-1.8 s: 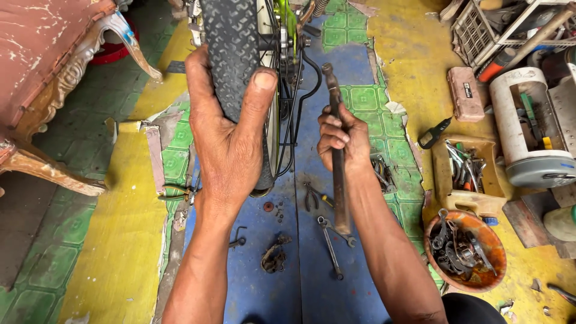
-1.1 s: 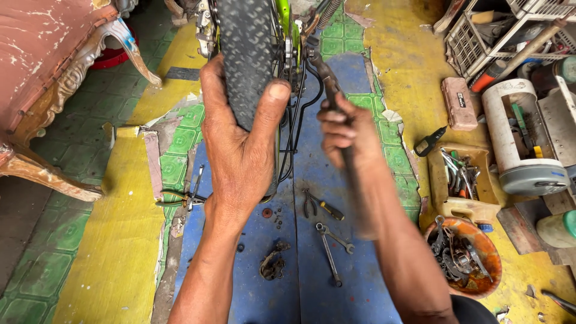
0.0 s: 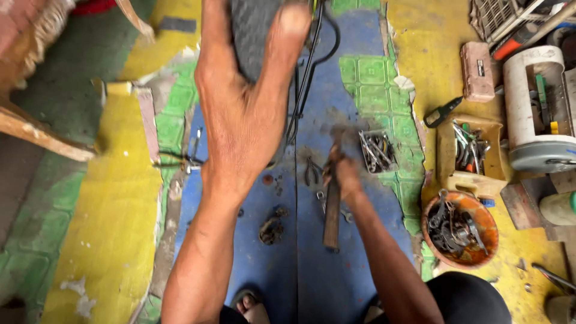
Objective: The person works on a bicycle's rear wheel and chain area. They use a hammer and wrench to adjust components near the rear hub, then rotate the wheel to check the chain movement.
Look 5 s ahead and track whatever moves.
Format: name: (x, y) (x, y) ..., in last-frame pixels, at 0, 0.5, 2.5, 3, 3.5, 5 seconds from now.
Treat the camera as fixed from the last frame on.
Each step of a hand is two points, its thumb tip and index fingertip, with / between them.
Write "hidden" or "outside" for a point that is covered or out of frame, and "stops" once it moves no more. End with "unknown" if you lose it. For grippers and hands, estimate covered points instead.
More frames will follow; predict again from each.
hammer with a long dark handle: (334, 187) (324, 234) (324, 234) (324, 234) (324, 234) hidden
bicycle rear wheel with knobby tire: (259, 54) (278, 47) (251, 54) (281, 74) (247, 99) outside
black bicycle pedal: hidden hidden hidden (368, 32) hidden outside
left hand: (296, 25)/outside (286, 63)/(264, 22) (280, 113)/(249, 59) (285, 160)/(252, 120) (255, 174)/(245, 150) (28, 264)/(25, 238)

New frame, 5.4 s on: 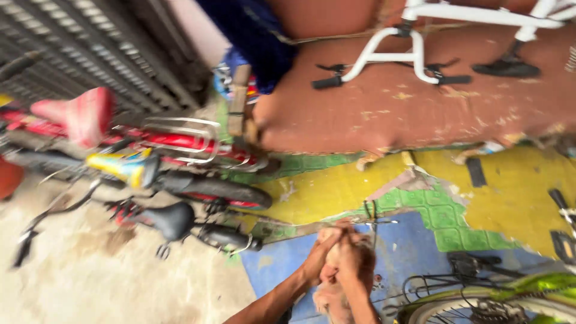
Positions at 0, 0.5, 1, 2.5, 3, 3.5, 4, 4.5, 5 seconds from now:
pink cloth rag: (346, 268) (305, 250) (181, 290) (120, 150) (205, 163) (256, 58) hidden hidden hidden
left hand: (335, 235)/(346, 233) (317, 208)/(323, 211) (234, 187)/(252, 190) (109, 135)/(170, 148) (147, 175)/(176, 194) (179, 200)/(191, 206) (143, 285)/(163, 286) outside outside
right hand: (341, 234)/(345, 235) (303, 247)/(310, 217) (234, 217)/(232, 206) (139, 156)/(141, 147) (212, 133)/(209, 130) (244, 50)/(248, 42) (206, 231)/(202, 222) outside outside

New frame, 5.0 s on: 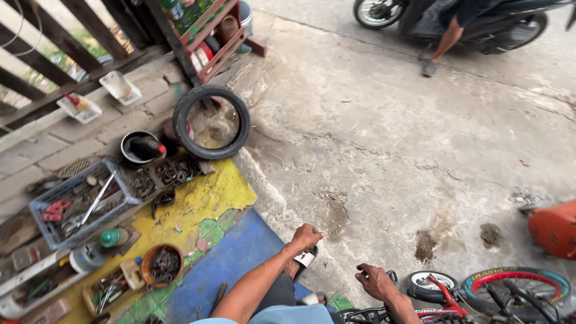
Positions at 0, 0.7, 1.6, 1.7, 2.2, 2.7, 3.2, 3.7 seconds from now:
left hand: (326, 233)/(318, 238) (317, 236)/(312, 244) (270, 166)/(268, 173) (262, 156)/(258, 163) (237, 136)/(226, 146) (225, 128)/(212, 136) (210, 121)/(190, 119) (194, 110)/(181, 100)
right hand: (356, 273)/(358, 267) (374, 257)/(374, 252) (306, 175)/(306, 173) (295, 165)/(296, 163) (264, 128)/(267, 134) (251, 116)/(252, 120) (239, 122)/(240, 123) (244, 109)/(244, 107)

